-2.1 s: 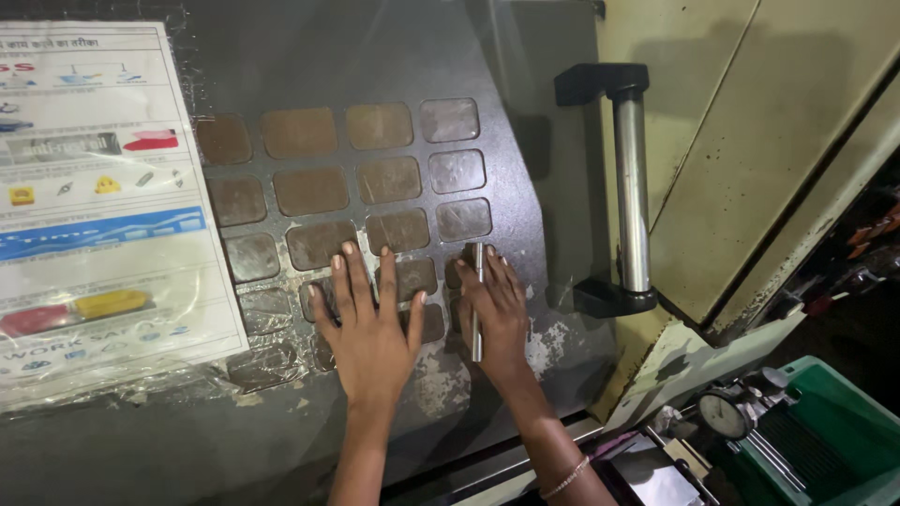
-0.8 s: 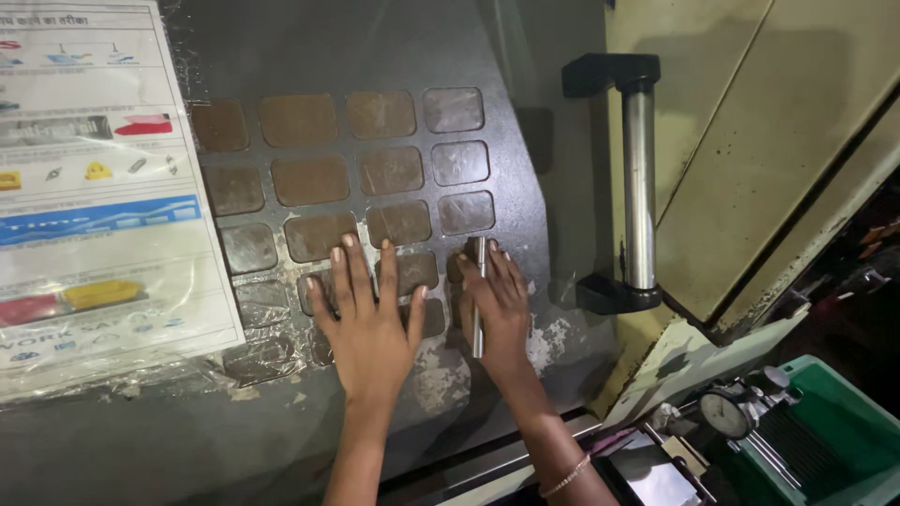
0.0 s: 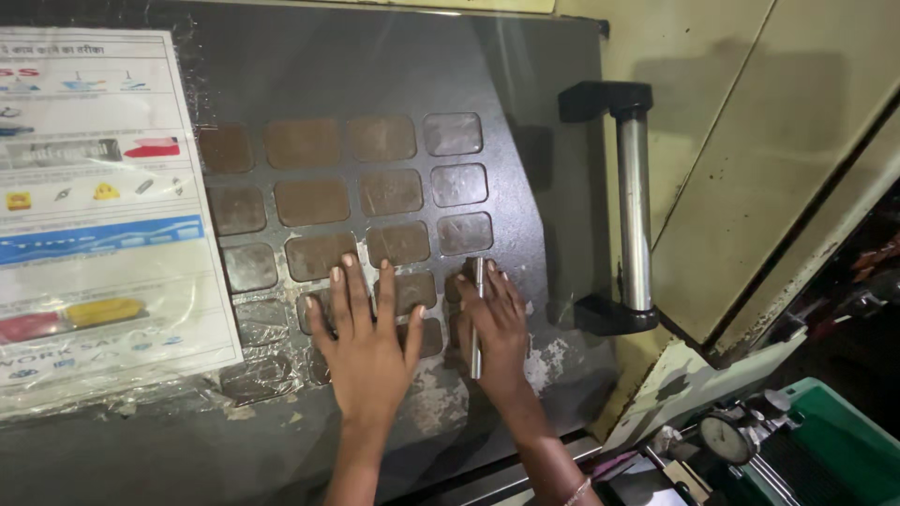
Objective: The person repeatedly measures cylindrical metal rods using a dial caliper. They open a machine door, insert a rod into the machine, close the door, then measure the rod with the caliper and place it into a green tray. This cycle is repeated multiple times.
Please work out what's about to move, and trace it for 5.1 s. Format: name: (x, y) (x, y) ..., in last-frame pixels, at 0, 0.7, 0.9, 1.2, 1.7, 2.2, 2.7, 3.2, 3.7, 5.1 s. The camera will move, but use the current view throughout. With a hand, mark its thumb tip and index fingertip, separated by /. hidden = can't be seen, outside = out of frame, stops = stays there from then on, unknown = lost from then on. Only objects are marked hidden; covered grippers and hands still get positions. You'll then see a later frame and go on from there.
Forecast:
shiny metal rod: (478, 318) (478, 318) (478, 319) (478, 318) (479, 319) (479, 321) (478, 320) (480, 344) (481, 351) (480, 353)
right hand: (463, 311)/(463, 277) (465, 317)/(463, 277) (464, 310)/(462, 276) (466, 312)/(462, 276) (466, 310)/(463, 276) (467, 313)/(465, 278) (467, 315)/(465, 279) (470, 337)/(464, 302) (468, 349)/(466, 314) (467, 355)/(465, 320)

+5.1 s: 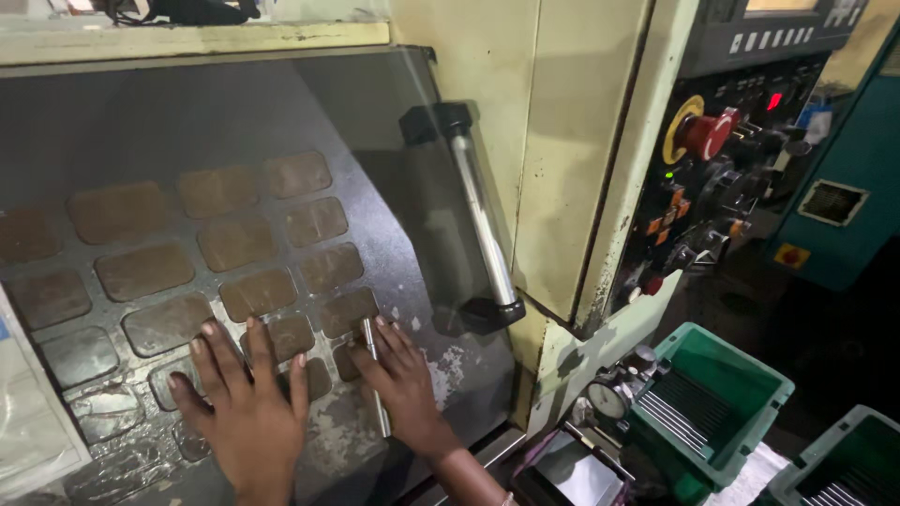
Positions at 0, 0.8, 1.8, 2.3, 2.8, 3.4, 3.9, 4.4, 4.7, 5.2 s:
grey sliding machine door: (145, 271) (145, 271) (145, 271) (145, 271) (145, 268) (121, 283) outside outside outside outside
shiny metal rod: (377, 377) (385, 358) (355, 375) (564, 449) (622, 477) (574, 423) (562, 355) (558, 318) (508, 308) (450, 307)
left hand: (298, 356)/(250, 323) (297, 360)/(250, 325) (298, 358)/(252, 324) (493, 280)/(444, 254) (514, 262)/(485, 248) (425, 301)/(395, 285) (337, 346)/(299, 324) (266, 371)/(224, 363) (218, 304)/(148, 296) (268, 297)/(223, 314)
right hand: (365, 382)/(354, 348) (364, 390)/(355, 350) (366, 387)/(358, 348) (558, 432)/(544, 415) (620, 445)/(593, 438) (559, 406)/(534, 407) (517, 358)/(488, 380) (500, 331)/(470, 362) (428, 319)/(415, 326) (361, 294)/(350, 310)

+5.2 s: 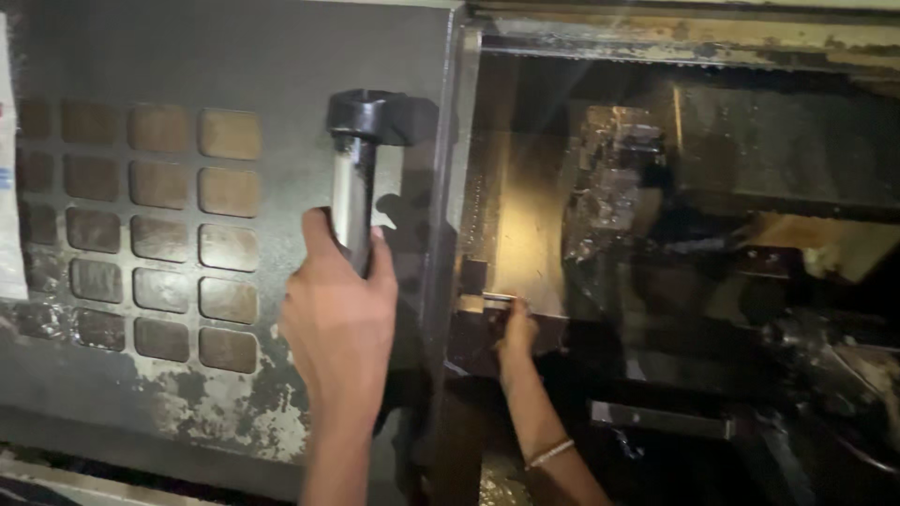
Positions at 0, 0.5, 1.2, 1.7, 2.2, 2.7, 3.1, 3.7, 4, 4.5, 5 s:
grey sliding machine door: (91, 179) (104, 177) (107, 179) (85, 179) (85, 179) (100, 182) (109, 176) (137, 157) (214, 159) (384, 179) (472, 197)
shiny metal rod: (546, 356) (516, 320) (509, 297) (508, 301) (504, 299) (497, 295) (498, 292) (498, 292) hidden hidden hidden
shiny metal rod: (501, 297) (541, 297) (547, 311) (547, 318) (541, 311) (525, 295) (507, 405) (666, 485) outside outside outside
left hand: (372, 235)/(333, 232) (396, 233)/(359, 233) (407, 239)/(369, 241) (387, 246)/(341, 243) (380, 246)/(338, 244) (381, 246)/(343, 243) (383, 243)/(346, 225) (374, 277)/(366, 270) (455, 282)/(441, 274) (703, 323)/(687, 322) outside/(887, 350)
right hand: (525, 278)/(508, 288) (555, 270)/(524, 277) (524, 295)/(531, 292) (520, 301)/(527, 300) (519, 296)/(522, 299) (507, 271)/(504, 282) (510, 343)/(508, 353) (624, 406)/(626, 414) (703, 444)/(693, 464) outside outside

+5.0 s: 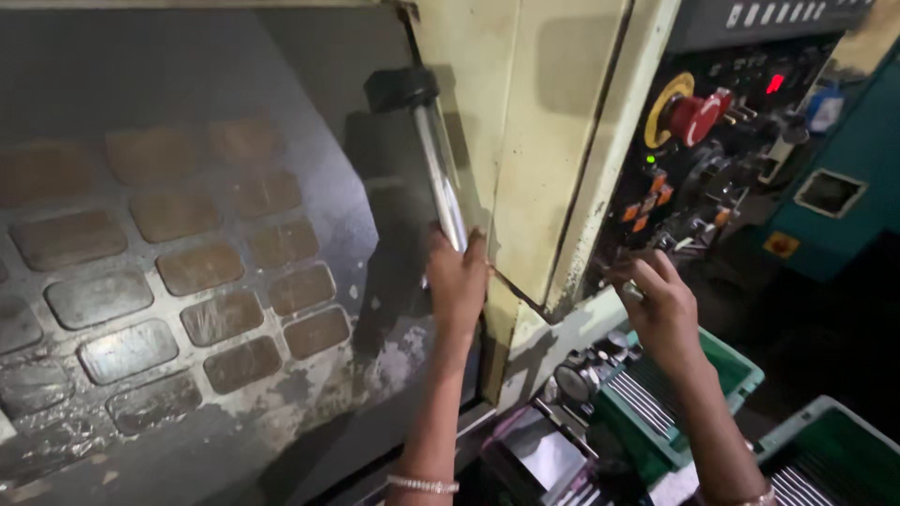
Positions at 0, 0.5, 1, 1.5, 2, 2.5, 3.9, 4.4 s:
grey sliding machine door: (67, 240) (103, 287) (113, 283) (125, 280) (126, 285) (128, 286) (157, 268) (157, 268)
shiny metal rod: (634, 292) (558, 420) (577, 430) (591, 440) (583, 426) (581, 423) (585, 484) outside
left hand: (479, 231)/(466, 227) (495, 223)/(476, 216) (516, 218)/(489, 206) (524, 218)/(493, 201) (526, 218)/(496, 205) (524, 219)/(498, 204) (533, 401)/(489, 362) outside
right hand: (624, 291)/(612, 271) (584, 473)/(571, 446) (576, 466)/(574, 449) (577, 493)/(571, 466) (586, 476)/(586, 433) (584, 463)/(586, 425) (589, 500)/(583, 474) outside

